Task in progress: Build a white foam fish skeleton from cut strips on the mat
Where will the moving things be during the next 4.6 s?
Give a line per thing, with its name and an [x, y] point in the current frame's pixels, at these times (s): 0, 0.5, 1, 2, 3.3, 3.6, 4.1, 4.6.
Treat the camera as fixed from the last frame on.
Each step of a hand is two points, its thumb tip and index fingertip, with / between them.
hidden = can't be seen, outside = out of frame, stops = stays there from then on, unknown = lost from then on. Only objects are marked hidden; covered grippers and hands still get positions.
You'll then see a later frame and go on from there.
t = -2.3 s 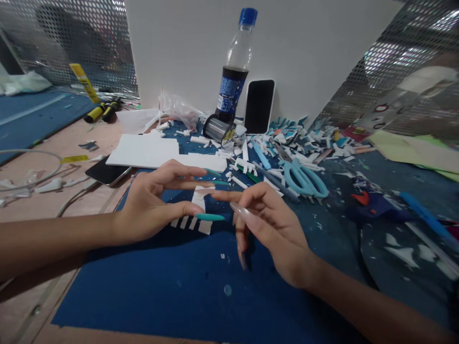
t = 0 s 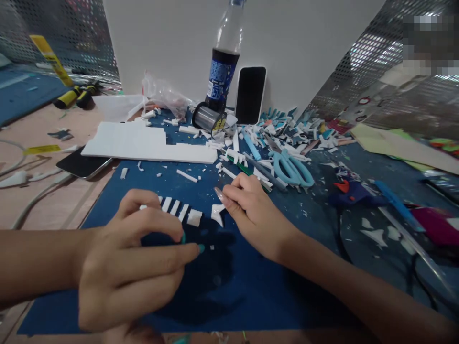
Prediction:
white foam square segment: [194, 218] [194, 218] [194, 220] [197, 217] [204, 215] stops
left hand: [174, 311]/[174, 278] [194, 262]/[184, 226] [188, 215]/[187, 201] [192, 211]/[186, 198] [198, 216]/[193, 198] [199, 216]/[195, 198] [197, 216]/[193, 198] [201, 218]/[193, 198]
right hand: [221, 193]/[233, 212] [221, 198]/[229, 214] [235, 176]/[234, 196] [232, 241]/[235, 251] [236, 241]/[243, 241] [244, 235]/[244, 243] [246, 235]/[237, 240] [242, 232]/[233, 233]

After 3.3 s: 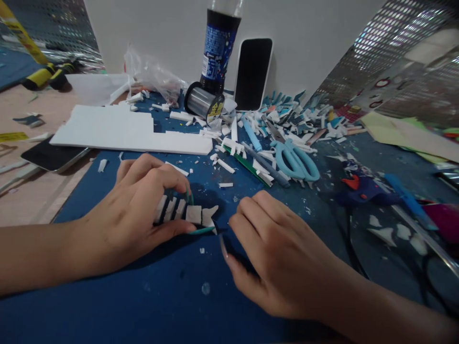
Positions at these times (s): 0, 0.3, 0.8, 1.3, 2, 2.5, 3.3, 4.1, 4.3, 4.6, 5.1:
left hand: [188, 214]/[181, 194] [188, 214]/[182, 195] [187, 215]/[180, 195] [190, 217]/[181, 195] [186, 216]/[183, 197] [186, 219]/[181, 198] [175, 229]/[183, 201] [176, 228]/[179, 196] [159, 225]/[166, 189] [152, 223]/[162, 192] [155, 221]/[162, 193]
right hand: [230, 245]/[237, 243] [240, 236]/[239, 245] [241, 237]/[231, 241] [237, 233]/[227, 234] [241, 229]/[228, 224] [270, 217]/[283, 209] [221, 268]/[252, 200] [204, 279]/[236, 201] [203, 278]/[239, 197] [212, 271]/[230, 192] [202, 228]/[200, 191]

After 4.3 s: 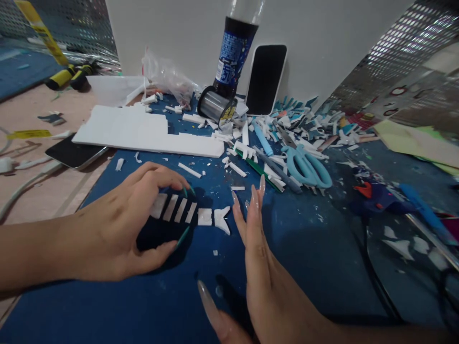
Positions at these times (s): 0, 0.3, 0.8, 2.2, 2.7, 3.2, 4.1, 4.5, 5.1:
left hand: [174, 226]/[184, 191] [168, 224]/[180, 194] [172, 222]/[180, 195] [177, 222]/[185, 185] [176, 219]/[184, 187] [184, 222]/[192, 184] [190, 217]/[198, 191] [190, 217]/[199, 191] [191, 224]/[198, 189]
right hand: [217, 281]/[260, 203] [227, 275]/[252, 198] [217, 231]/[215, 194] [219, 226]/[214, 204] [219, 225]/[214, 204] [228, 236]/[225, 202] [232, 229]/[230, 204] stops

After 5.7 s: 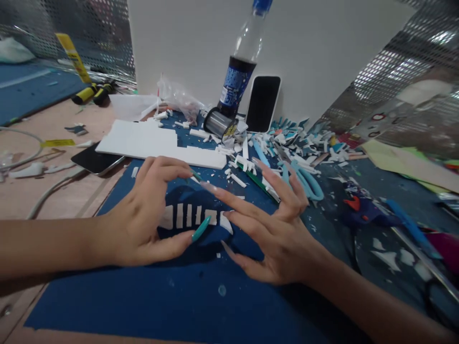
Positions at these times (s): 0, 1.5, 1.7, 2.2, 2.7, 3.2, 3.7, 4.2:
clump of white foam scraps: hidden hidden hidden [246, 164] [254, 182] [247, 187] stops
left hand: [191, 221]/[193, 177] [244, 173]/[248, 148] [241, 168]/[248, 155] [249, 148]/[245, 152] [266, 168]/[260, 175] [252, 198]/[258, 179] [247, 199]/[257, 181] [247, 198]/[258, 182]
right hand: [232, 243]/[228, 224] [307, 154]/[315, 167] [309, 153]/[313, 168] [308, 159]/[317, 166] [284, 171]/[306, 175] [275, 178]/[300, 181] [276, 182]/[306, 185] [279, 181]/[311, 183]

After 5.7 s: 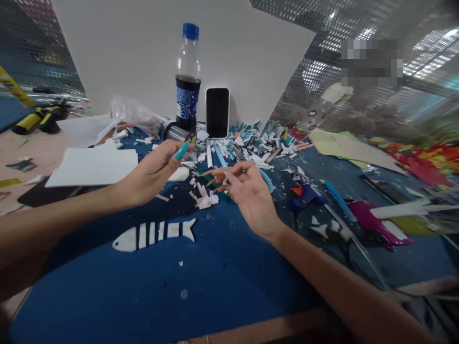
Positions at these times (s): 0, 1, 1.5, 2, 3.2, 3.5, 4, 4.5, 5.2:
left hand: [187, 155]/[194, 152] [180, 145]/[170, 181] [180, 177]/[156, 204] [167, 171]/[164, 192] [160, 166]/[158, 187] [159, 162]/[160, 177] [148, 174]/[155, 192] [150, 166]/[153, 181] [160, 170]/[145, 190]
right hand: [230, 181]/[233, 180] [196, 206]/[179, 184] [186, 226]/[200, 220] [195, 200]/[202, 192] [209, 186]/[195, 176] [205, 185]/[187, 172] [201, 190]/[195, 179] [202, 189]/[190, 177] [207, 192]/[197, 182]

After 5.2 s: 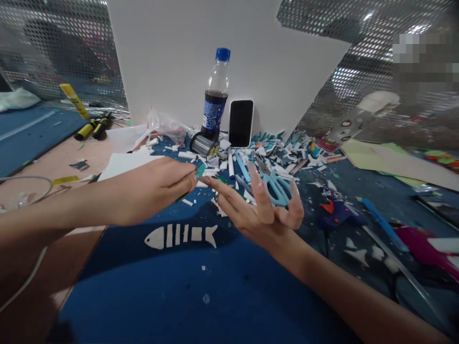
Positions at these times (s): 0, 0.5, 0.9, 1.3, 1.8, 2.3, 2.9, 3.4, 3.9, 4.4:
left hand: [193, 179]/[178, 196] [195, 178]/[181, 191] [193, 176]/[181, 187] [201, 181]/[181, 190] [200, 176]/[182, 192] [195, 163]/[193, 163] [178, 202]/[171, 224] [193, 175]/[186, 188] [201, 181]/[181, 186] [206, 193]/[182, 220]
right hand: [231, 202]/[221, 191] [229, 201]/[215, 189] [229, 198]/[220, 187] [225, 197]/[215, 183] [226, 195]/[213, 181] [229, 194]/[208, 182] [230, 202]/[200, 209] [221, 203]/[190, 225] [221, 201]/[196, 204] [229, 202]/[206, 204]

